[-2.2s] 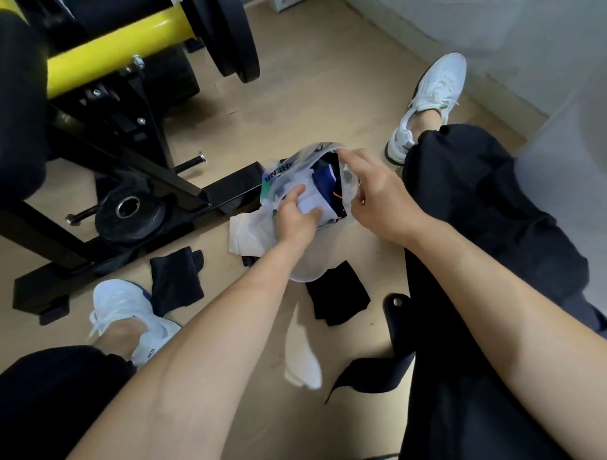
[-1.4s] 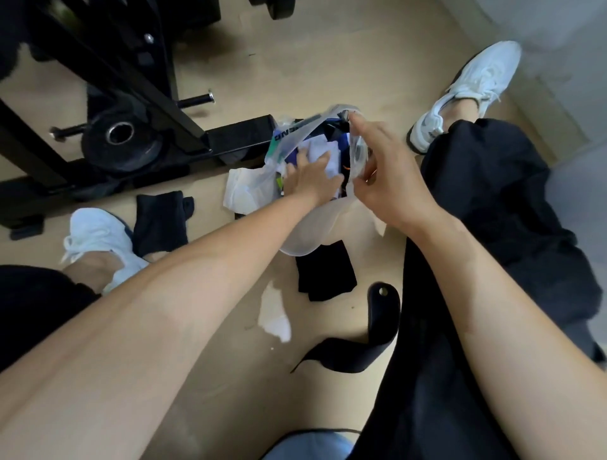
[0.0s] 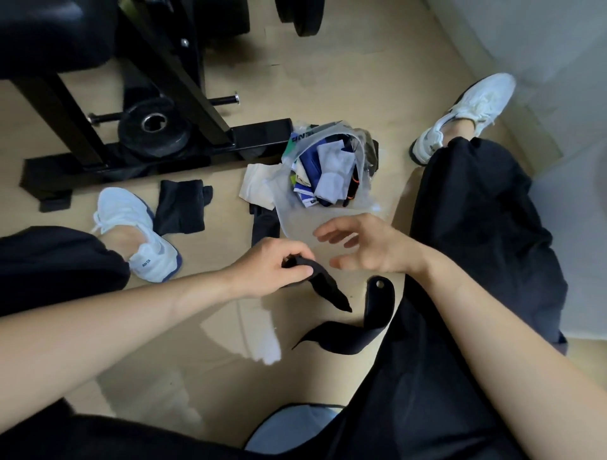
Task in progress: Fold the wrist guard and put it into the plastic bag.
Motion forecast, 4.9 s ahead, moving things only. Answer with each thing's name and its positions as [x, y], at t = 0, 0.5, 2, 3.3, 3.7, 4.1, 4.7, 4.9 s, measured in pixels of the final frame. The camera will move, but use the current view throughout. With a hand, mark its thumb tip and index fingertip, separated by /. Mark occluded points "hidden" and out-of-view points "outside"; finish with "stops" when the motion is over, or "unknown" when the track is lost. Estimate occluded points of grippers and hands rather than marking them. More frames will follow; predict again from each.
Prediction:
black sleeve wrist guard: [321, 280] [262, 252] [279, 250] [267, 255] [269, 252] [278, 232] [291, 235] [289, 230]
left hand: [307, 269]/[313, 268] [214, 201]/[230, 199] [276, 232]/[279, 224] [262, 221]/[238, 218] [251, 205]/[253, 187] [262, 236]/[258, 208] [261, 247]/[288, 236] [276, 243]/[278, 203]
right hand: [329, 263]/[316, 236] [311, 270]/[309, 265] [288, 235]/[282, 215] [299, 253]/[295, 235] [307, 250]/[284, 224] [306, 239]/[294, 208] [305, 215]/[301, 212] [311, 211]/[307, 209]

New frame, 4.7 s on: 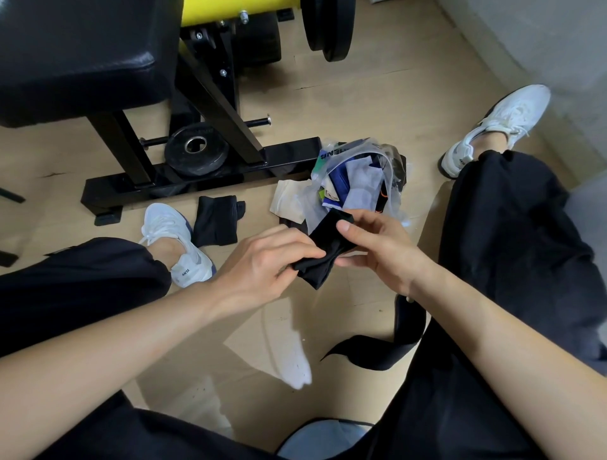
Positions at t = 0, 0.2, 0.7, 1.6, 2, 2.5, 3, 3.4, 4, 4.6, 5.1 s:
black sleeve wrist guard: [325, 247] [324, 242] [325, 228] [318, 246] [363, 204] [343, 172] [333, 183] [325, 193] stops
black strap wrist guard: [292, 225] [292, 225] [292, 225] [292, 225] [292, 225] [292, 225] [292, 225] [292, 225] [292, 225] [275, 244] [211, 302]
cream sleeve wrist guard: [290, 200] [290, 200] [290, 200] [290, 200] [290, 200] [290, 200] [290, 200] [290, 200] [290, 200] [290, 200] [317, 320]
translucent plastic bag: [356, 182] [356, 182] [356, 182] [356, 182] [361, 175] [359, 181] [350, 183] [357, 183] [346, 194] [350, 190] [350, 190]
left hand: [295, 258]/[321, 247] [310, 254]/[312, 217] [281, 227]/[292, 216] [316, 264]/[329, 232] [364, 222]/[365, 193] [342, 193]/[339, 166] [370, 199]/[365, 179] [371, 191]/[359, 170] [306, 263]/[303, 267] [292, 260]/[288, 253] [273, 282]/[277, 282]
right hand: [338, 227]/[334, 225] [343, 224]/[338, 222] [348, 221]/[347, 210] [385, 213]/[386, 186] [400, 199]/[395, 161] [398, 185]/[391, 143] [388, 190]/[381, 144] [392, 192]/[386, 151] [361, 226]/[355, 207] [328, 278]/[321, 266] [292, 287]/[285, 275]

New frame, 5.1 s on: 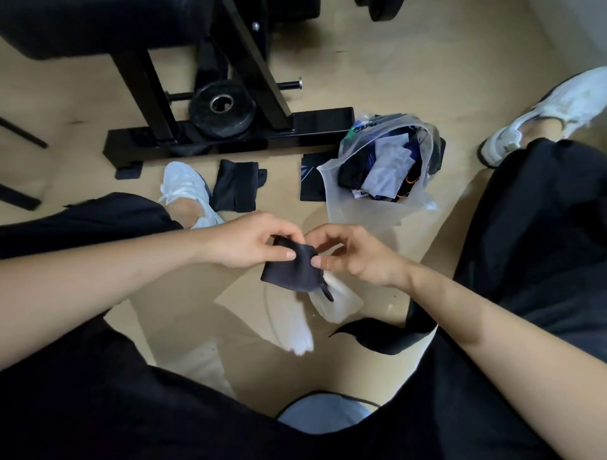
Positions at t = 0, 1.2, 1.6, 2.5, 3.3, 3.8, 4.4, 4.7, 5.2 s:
black strap wrist guard: [294, 267] [299, 274] [292, 272] [310, 254] [325, 218] [319, 213] [308, 217] [331, 217] [339, 208]
cream sleeve wrist guard: [336, 299] [332, 281] [323, 288] [381, 314] stops
left hand: [295, 255]/[299, 255] [325, 242]/[317, 255] [304, 254]/[296, 261] [328, 241]/[313, 246] [309, 219]/[302, 232] [303, 192]/[311, 200] [304, 194]/[307, 190] [323, 202]/[326, 189] [319, 215]/[332, 190]
right hand: [313, 262]/[307, 249] [322, 269]/[328, 247] [335, 268]/[340, 263] [346, 231]/[343, 230] [392, 191]/[389, 190] [321, 258]/[314, 243] [329, 259]/[318, 241] [344, 214]/[342, 194] [353, 214]/[349, 190]

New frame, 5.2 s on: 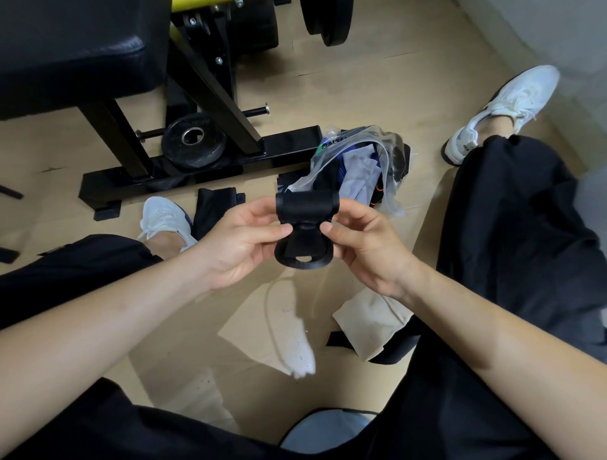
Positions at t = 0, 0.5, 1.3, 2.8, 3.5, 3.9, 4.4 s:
black strap wrist guard: [305, 226] [299, 254] [313, 233] [375, 175] [373, 193] stops
cream sleeve wrist guard: [371, 322] [371, 322] [371, 322] [371, 322] [371, 322] [378, 317] [346, 310]
translucent plastic bag: [353, 173] [353, 173] [353, 173] [356, 170] [350, 187] [355, 180] [355, 180]
left hand: [290, 234]/[300, 209] [296, 244]/[294, 224] [301, 233]/[299, 208] [374, 190]/[373, 172] [356, 226]/[359, 219] [370, 316]/[360, 287] [354, 306]/[341, 297]
right hand: [322, 229]/[315, 207] [316, 235]/[310, 229] [376, 199]/[373, 179] [405, 171]/[397, 157] [395, 194]/[386, 180] [390, 228]/[382, 222] [361, 291]/[351, 269]

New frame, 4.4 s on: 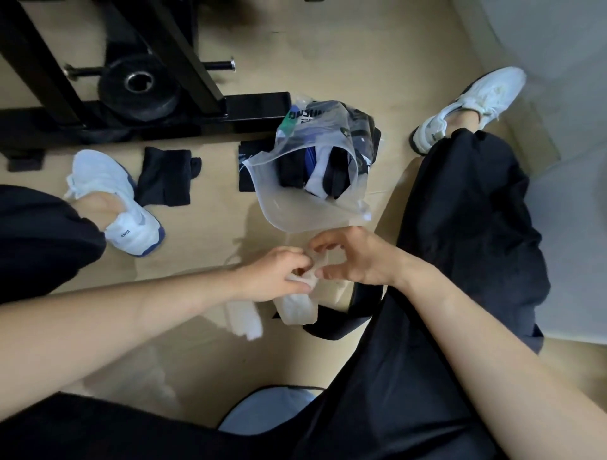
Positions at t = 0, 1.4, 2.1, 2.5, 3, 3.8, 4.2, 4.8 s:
cream sleeve wrist guard: [299, 292] [290, 227] [294, 251] [291, 250] [264, 246] [277, 230] [290, 233] [291, 237]
left hand: [308, 288]/[296, 278] [283, 215]/[275, 201] [273, 218]/[285, 202] [260, 233]/[246, 225] [265, 209]/[261, 186] [268, 219]/[270, 195] [284, 255]/[304, 223] [293, 255]/[307, 224]
right hand: [316, 274]/[308, 250] [306, 213]/[301, 198] [297, 231]/[293, 220] [310, 231]/[304, 221] [301, 249]/[276, 221] [309, 233]/[300, 208] [312, 210]/[305, 203] [331, 204]/[331, 180]

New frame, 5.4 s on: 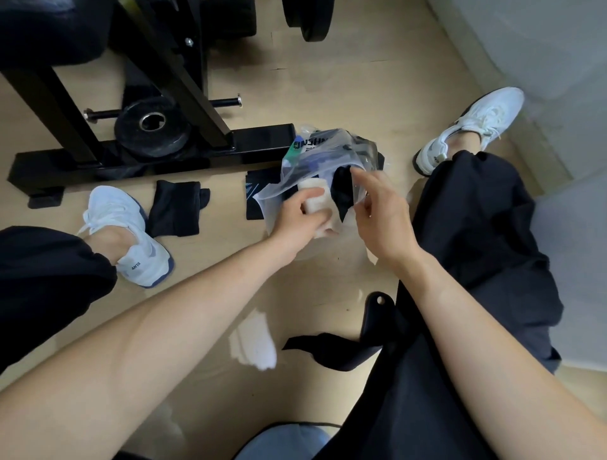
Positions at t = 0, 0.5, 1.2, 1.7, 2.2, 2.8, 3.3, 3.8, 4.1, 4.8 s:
cream sleeve wrist guard: [319, 201] [318, 194] [301, 199] stops
black strap wrist guard: [349, 351] [349, 351] [349, 351] [349, 350] [335, 324] [263, 282] [295, 306] [272, 281] [263, 263] [263, 279]
translucent plastic bag: [321, 182] [322, 188] [314, 187] [310, 199] stops
left hand: [329, 208]/[324, 188] [323, 211]/[316, 180] [320, 237]/[315, 221] [316, 344]/[311, 323] [301, 304]/[300, 302] [195, 223]/[197, 225] [283, 293]/[295, 264] [256, 271]/[244, 272] [252, 249]/[248, 247] [252, 241]/[261, 237]
right hand: [370, 207]/[353, 169] [368, 197]/[355, 158] [346, 207]/[335, 173] [348, 233]/[335, 219] [307, 309]/[302, 280] [299, 302]/[301, 297] [299, 297]/[292, 293] [317, 280]/[316, 276] [291, 290]/[285, 280] [277, 291]/[266, 275]

